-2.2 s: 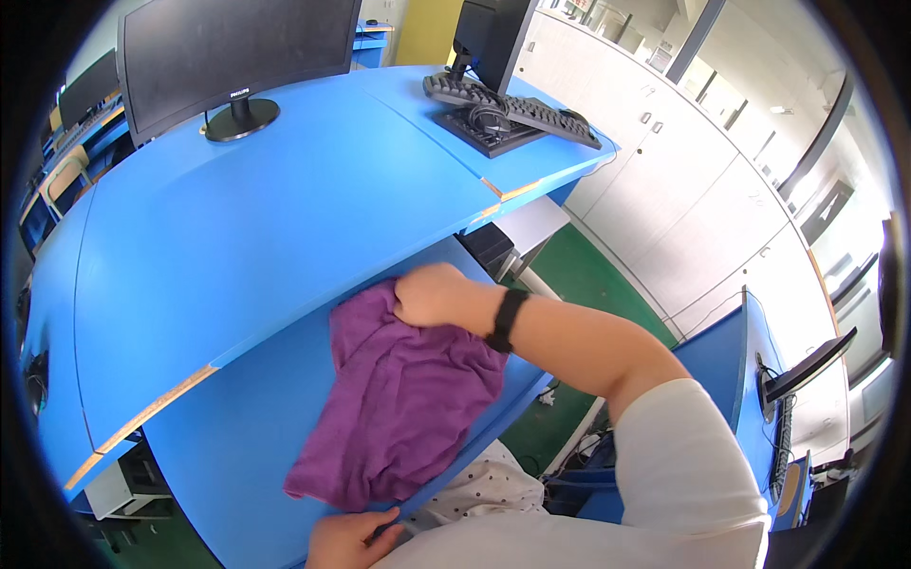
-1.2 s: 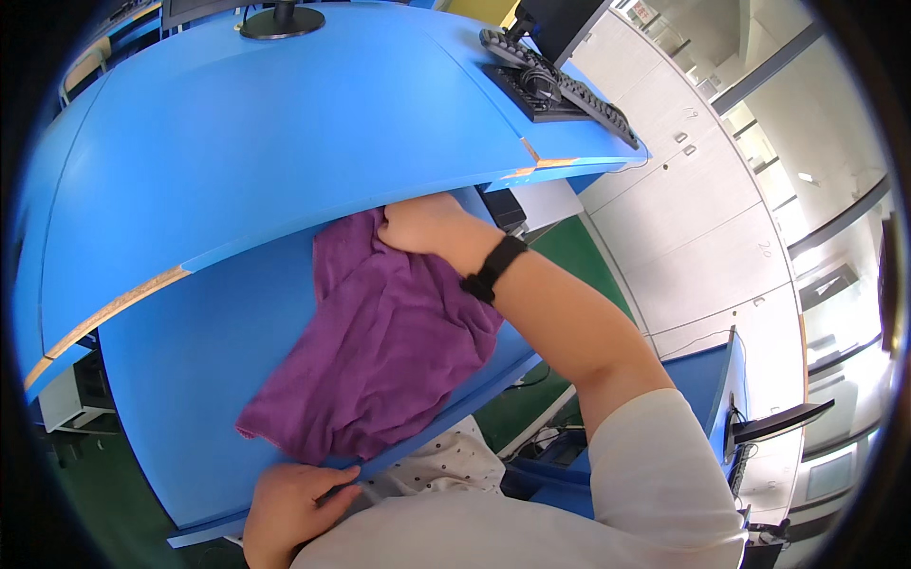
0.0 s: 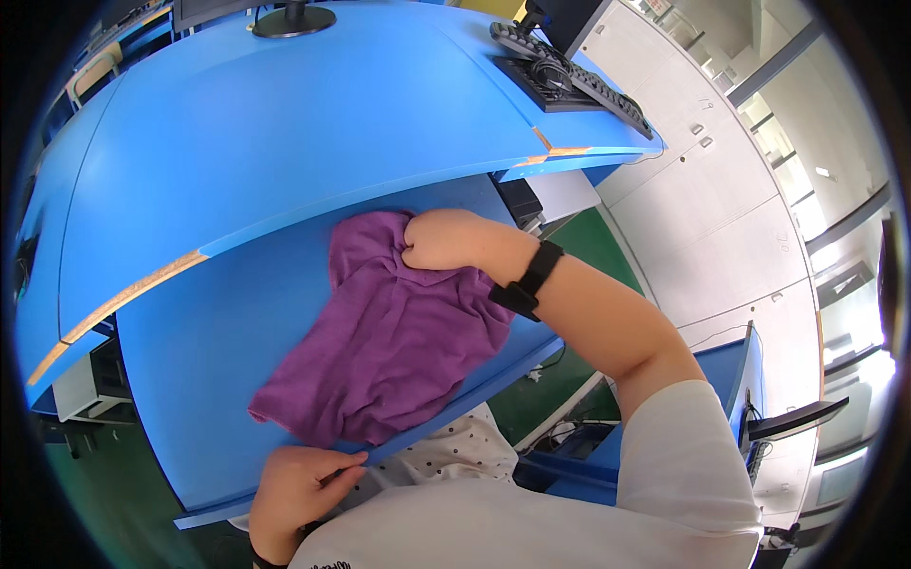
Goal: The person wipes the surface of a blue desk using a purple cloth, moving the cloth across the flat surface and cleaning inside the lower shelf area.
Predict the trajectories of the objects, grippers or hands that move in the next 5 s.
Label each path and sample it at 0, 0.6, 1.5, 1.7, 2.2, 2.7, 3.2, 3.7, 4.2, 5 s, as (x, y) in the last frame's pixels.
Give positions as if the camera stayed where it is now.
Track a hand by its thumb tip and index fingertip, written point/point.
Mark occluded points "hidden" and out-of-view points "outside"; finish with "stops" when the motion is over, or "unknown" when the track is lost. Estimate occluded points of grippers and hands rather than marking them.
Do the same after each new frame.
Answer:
right hand: (407, 252)/(420, 249) (396, 250)/(412, 250) (393, 243)/(411, 240) (393, 246)/(412, 242) (395, 247)/(408, 242) (395, 256)/(411, 248) (395, 254)/(409, 245) (395, 256)/(411, 250) (394, 249)/(411, 246) (386, 223)/(396, 211)

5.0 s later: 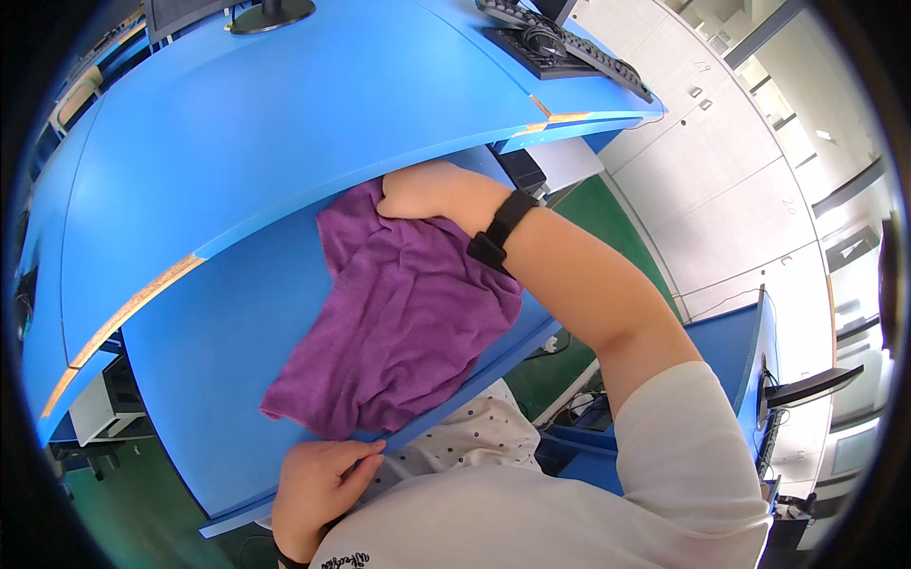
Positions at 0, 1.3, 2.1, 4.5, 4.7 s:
right hand: (385, 207)/(395, 194) (383, 219)/(403, 218) stops

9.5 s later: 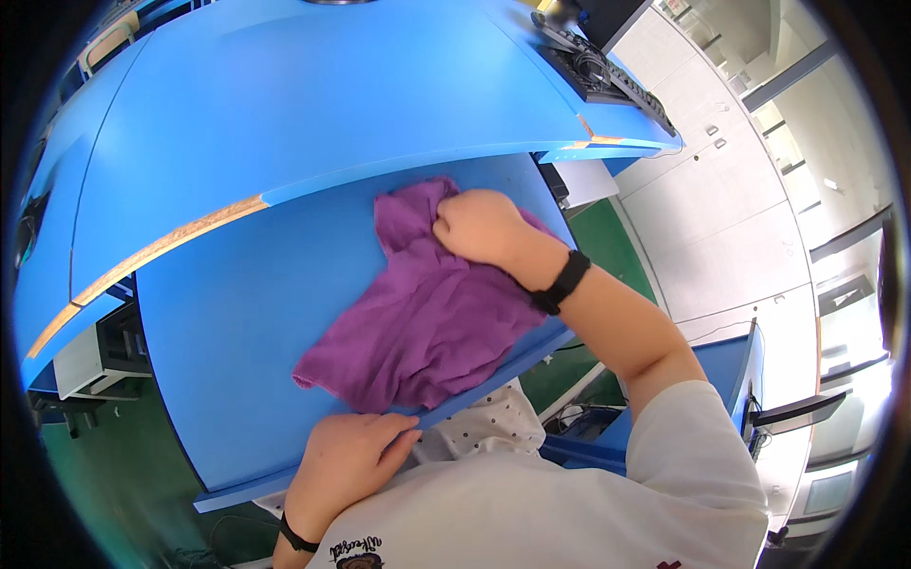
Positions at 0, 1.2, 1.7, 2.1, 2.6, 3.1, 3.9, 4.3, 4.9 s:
left hand: (412, 436)/(408, 426) (403, 441)/(400, 432) (392, 437)/(394, 428) (394, 434)/(395, 427) (393, 433)/(395, 426) (399, 431)/(396, 424) (434, 447)/(434, 436) (428, 440)/(434, 433) (423, 436)/(430, 429)
right hand: (442, 214)/(455, 219) (420, 229)/(432, 229) (410, 221)/(421, 225) (413, 225)/(423, 229) (413, 222)/(425, 228) (416, 226)/(422, 229) (415, 225)/(426, 232) (415, 225)/(425, 230) (416, 227)/(418, 229)

